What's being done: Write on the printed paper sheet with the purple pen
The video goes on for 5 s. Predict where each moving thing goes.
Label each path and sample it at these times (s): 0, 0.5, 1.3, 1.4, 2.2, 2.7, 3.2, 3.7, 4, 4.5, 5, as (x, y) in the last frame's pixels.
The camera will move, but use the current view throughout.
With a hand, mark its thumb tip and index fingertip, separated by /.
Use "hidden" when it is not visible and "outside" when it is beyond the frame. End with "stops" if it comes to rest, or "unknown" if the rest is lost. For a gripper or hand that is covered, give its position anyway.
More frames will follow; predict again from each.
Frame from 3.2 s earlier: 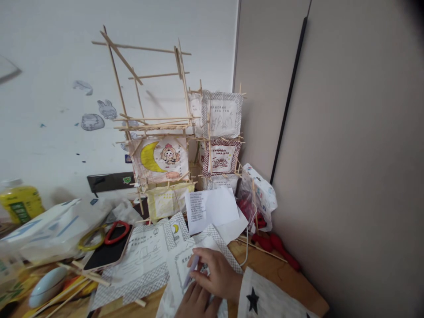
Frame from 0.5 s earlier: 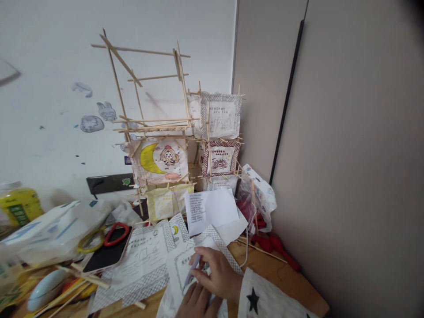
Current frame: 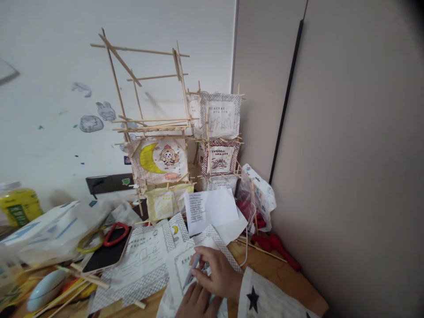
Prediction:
right hand: (195, 273)/(193, 251) (195, 274)/(193, 251) (198, 272)/(196, 253) (199, 272)/(197, 253) (199, 270)/(196, 248) (199, 270)/(196, 250) (199, 267)/(195, 249) stops

